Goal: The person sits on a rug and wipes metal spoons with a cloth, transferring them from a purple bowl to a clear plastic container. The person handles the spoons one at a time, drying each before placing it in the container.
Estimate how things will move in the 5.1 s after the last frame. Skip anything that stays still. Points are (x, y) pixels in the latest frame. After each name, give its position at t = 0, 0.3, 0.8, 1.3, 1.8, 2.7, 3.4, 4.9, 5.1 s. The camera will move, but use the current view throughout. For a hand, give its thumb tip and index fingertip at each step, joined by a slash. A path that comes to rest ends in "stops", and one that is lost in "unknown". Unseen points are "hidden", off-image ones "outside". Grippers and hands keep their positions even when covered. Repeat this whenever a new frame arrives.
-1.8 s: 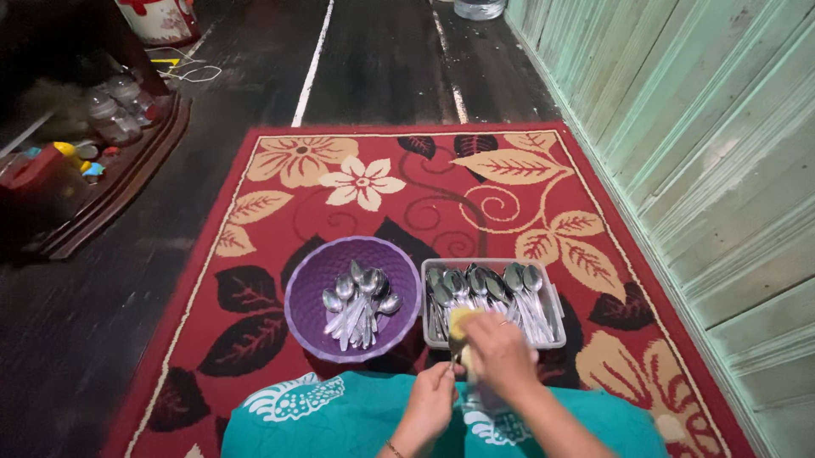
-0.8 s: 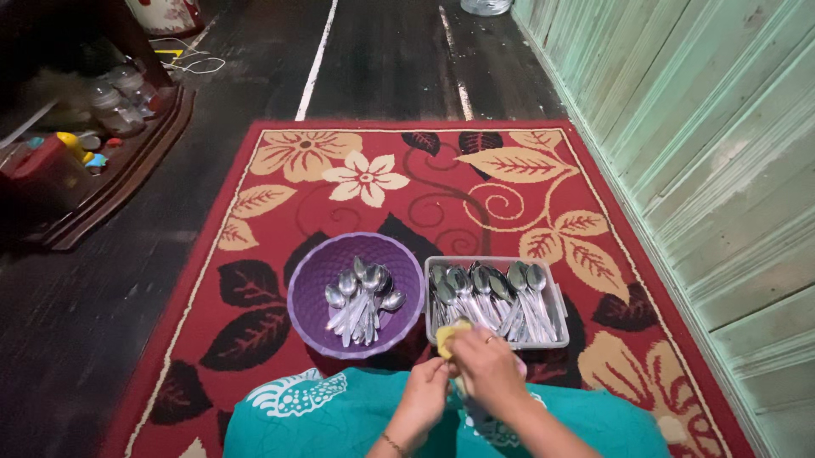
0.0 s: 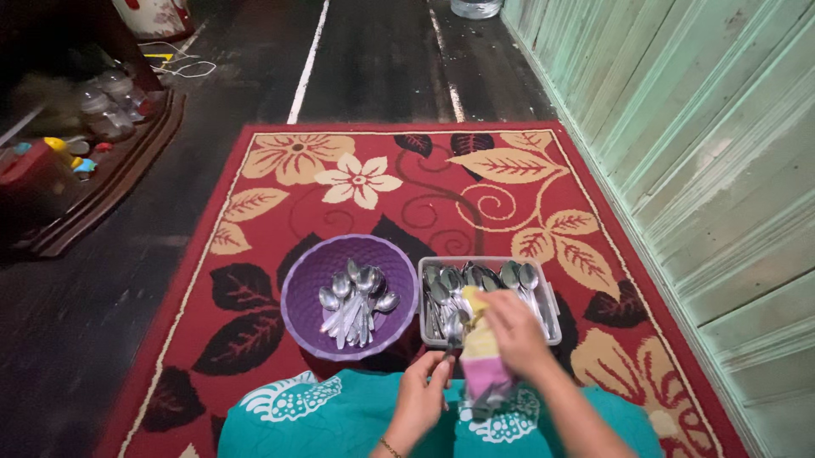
yellow and pink cloth: (483, 354) (472, 368) (474, 368) (484, 368) (514, 362) (481, 366) (478, 408) (475, 398) (474, 401)
metal spoon: (452, 343) (454, 357) (454, 353) (458, 348) (450, 337) (452, 342) (452, 336) (346, 284) hidden
left hand: (446, 367)/(454, 366) (450, 372)/(453, 364) (447, 370)/(450, 362) (448, 370)/(454, 364) (440, 353)/(450, 352) (443, 359)/(446, 347) (440, 373)/(447, 341) (352, 292)/(348, 294) (350, 303)/(342, 303)
right hand: (489, 313)/(479, 298) (479, 335)/(465, 320) (474, 317)/(463, 308) (483, 312)/(474, 304) (518, 309)/(510, 293) (489, 313)/(487, 307) (459, 355)/(455, 358) (459, 368)/(457, 379) (458, 374)/(456, 383)

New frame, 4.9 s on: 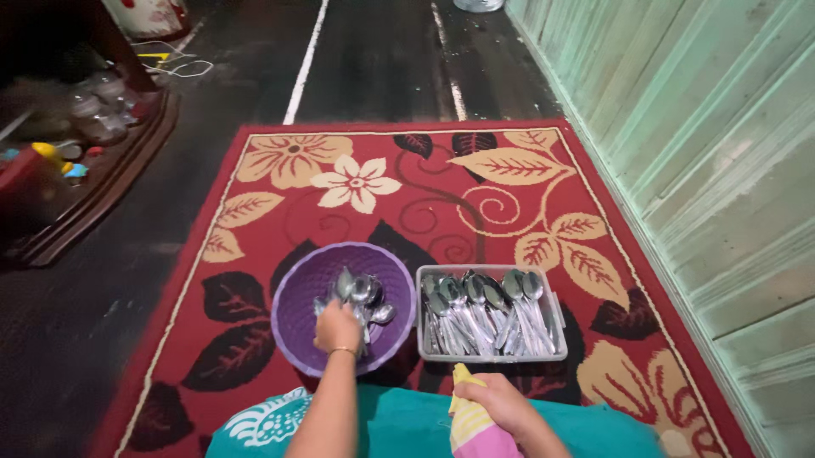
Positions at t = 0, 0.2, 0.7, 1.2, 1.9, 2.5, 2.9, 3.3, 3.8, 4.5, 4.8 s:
yellow and pink cloth: (475, 422) (473, 424) (513, 409) (528, 392) (522, 391) (486, 376) (458, 407) (470, 405) (493, 386) (457, 426) (460, 413)
metal spoon: hidden hidden hidden hidden (485, 296) (473, 370) (453, 363) (451, 382) (440, 378) (446, 385) (452, 384)
left hand: (347, 304)/(344, 305) (345, 315)/(337, 314) (452, 299)/(446, 290) (535, 314)/(511, 317) (487, 304)/(485, 309) (464, 387)/(470, 382) (442, 391)/(448, 387) (441, 399)/(449, 395) (432, 388)/(436, 392) (445, 400)/(456, 389) (447, 401)/(458, 389)
right hand: (457, 389)/(456, 401) (457, 395)/(455, 404) (509, 372)/(507, 369) (530, 367)/(532, 367) (529, 357)/(521, 349) (496, 349)/(493, 338) (461, 389)/(454, 380) (470, 375)/(458, 362) (502, 337)/(494, 324) (464, 391)/(449, 374) (474, 382)/(458, 359)

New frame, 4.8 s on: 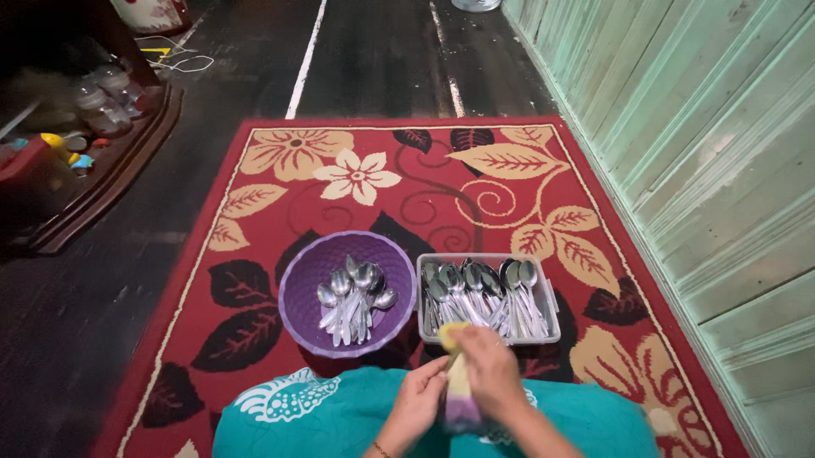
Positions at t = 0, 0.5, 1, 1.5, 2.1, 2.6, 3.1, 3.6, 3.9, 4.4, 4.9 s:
yellow and pink cloth: (458, 382) (452, 398) (460, 391) (450, 414) (453, 420) (464, 427) (443, 415) (455, 378) (452, 376) (469, 354) (457, 376)
metal spoon: (450, 360) (447, 354) (448, 332) (436, 340) (438, 343) (432, 342) (421, 313) (447, 332) (451, 342) (449, 363) (442, 365)
left hand: (445, 375)/(455, 365) (444, 374)/(456, 364) (441, 366)/(439, 345) (438, 338)/(433, 323) (437, 313)/(442, 317) (413, 296)/(422, 295) (426, 323)/(436, 330) (440, 362)/(454, 365) (444, 374)/(457, 375) (440, 381)/(453, 379) (432, 379)/(448, 379)
right hand: (471, 355)/(456, 333) (460, 376)/(444, 356) (472, 342)/(459, 340) (439, 362)/(430, 365) (437, 371)/(436, 376) (441, 389)/(439, 392) (429, 368)/(424, 372) (450, 362)/(448, 349) (451, 367)/(445, 353) (472, 353)/(461, 334) (458, 379)/(447, 360)

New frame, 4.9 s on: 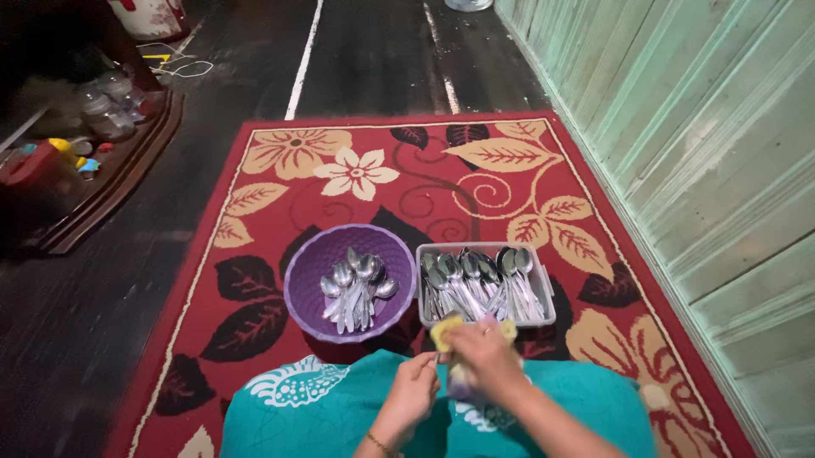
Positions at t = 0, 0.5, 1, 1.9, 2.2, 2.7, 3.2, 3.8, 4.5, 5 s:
yellow and pink cloth: (458, 354) (459, 339) (456, 345) (448, 363) (456, 354) (455, 358) (474, 352) (451, 371) (475, 366) (456, 400)
metal spoon: (444, 346) (441, 346) (440, 346) (438, 349) (444, 343) (441, 342) (433, 341) (445, 332) (428, 320) (430, 324)
left hand: (435, 360)/(450, 360) (433, 361)/(445, 363) (432, 360)/(447, 360) (438, 360)/(448, 348) (442, 361)/(451, 343) (438, 358)/(446, 341) (429, 350)/(442, 355) (433, 360)/(442, 359) (421, 347)/(427, 340) (425, 328)/(421, 316)
right hand: (460, 356)/(448, 339) (456, 348)/(447, 327) (463, 345)/(448, 326) (460, 342)/(446, 327) (462, 321)/(452, 304) (460, 319)/(450, 306) (482, 303)/(475, 292) (450, 348)/(442, 334) (475, 313)/(468, 310) (440, 349)/(434, 351)

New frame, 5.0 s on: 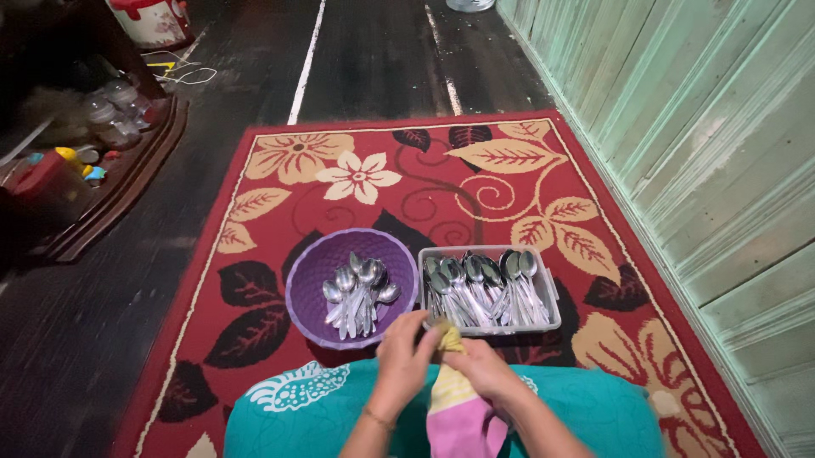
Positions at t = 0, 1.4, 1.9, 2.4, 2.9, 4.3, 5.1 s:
yellow and pink cloth: (460, 407) (456, 401) (463, 382) (493, 371) (517, 368) (465, 349) (464, 327)
metal spoon: (433, 329) (371, 292) (353, 296) hidden hidden hidden hidden
left hand: (428, 333)/(423, 321) (353, 250)/(355, 249) (350, 271)/(346, 266) (410, 255)/(406, 245) (512, 296)/(501, 298) (451, 348)/(463, 338) (450, 351)/(461, 342)
right hand: (443, 355)/(437, 357) (446, 371)/(444, 380) (468, 370)/(457, 355) (498, 353)/(490, 337) (532, 346)/(535, 334) (466, 331)/(457, 315) (468, 326)/(462, 312)

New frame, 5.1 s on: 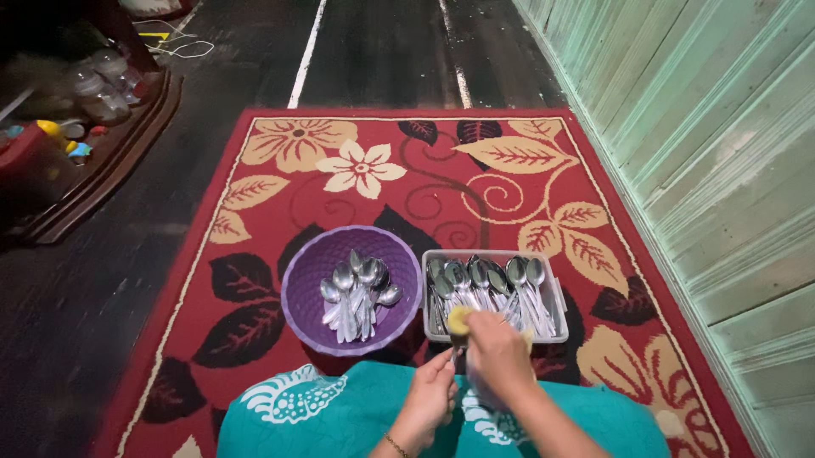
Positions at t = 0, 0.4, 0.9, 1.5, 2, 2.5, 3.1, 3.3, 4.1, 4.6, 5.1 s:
yellow and pink cloth: (467, 341) (462, 380) (472, 350) (465, 369) (465, 349) (463, 382) (454, 380) (457, 354) (459, 392) (466, 377) (462, 377)
metal spoon: (457, 349) (453, 337) (458, 351) (453, 360) (451, 362) (448, 369) (445, 372) (444, 364) (447, 370) (448, 356) (446, 353)
left hand: (450, 363)/(462, 352) (449, 365)/(462, 359) (450, 370)/(460, 354) (447, 369)/(456, 359) (445, 370)/(457, 362) (440, 384)/(451, 372) (437, 385)/(446, 371) (435, 381)/(446, 367) stops
right hand: (471, 339)/(466, 325) (464, 357)/(457, 338) (471, 341)/(467, 329) (463, 357)/(457, 341) (469, 353)/(460, 337) (464, 367)/(456, 350) (457, 372)/(450, 356) (459, 363)/(454, 347) (459, 359)/(445, 344) (465, 336)/(453, 323) (467, 331)/(457, 316)

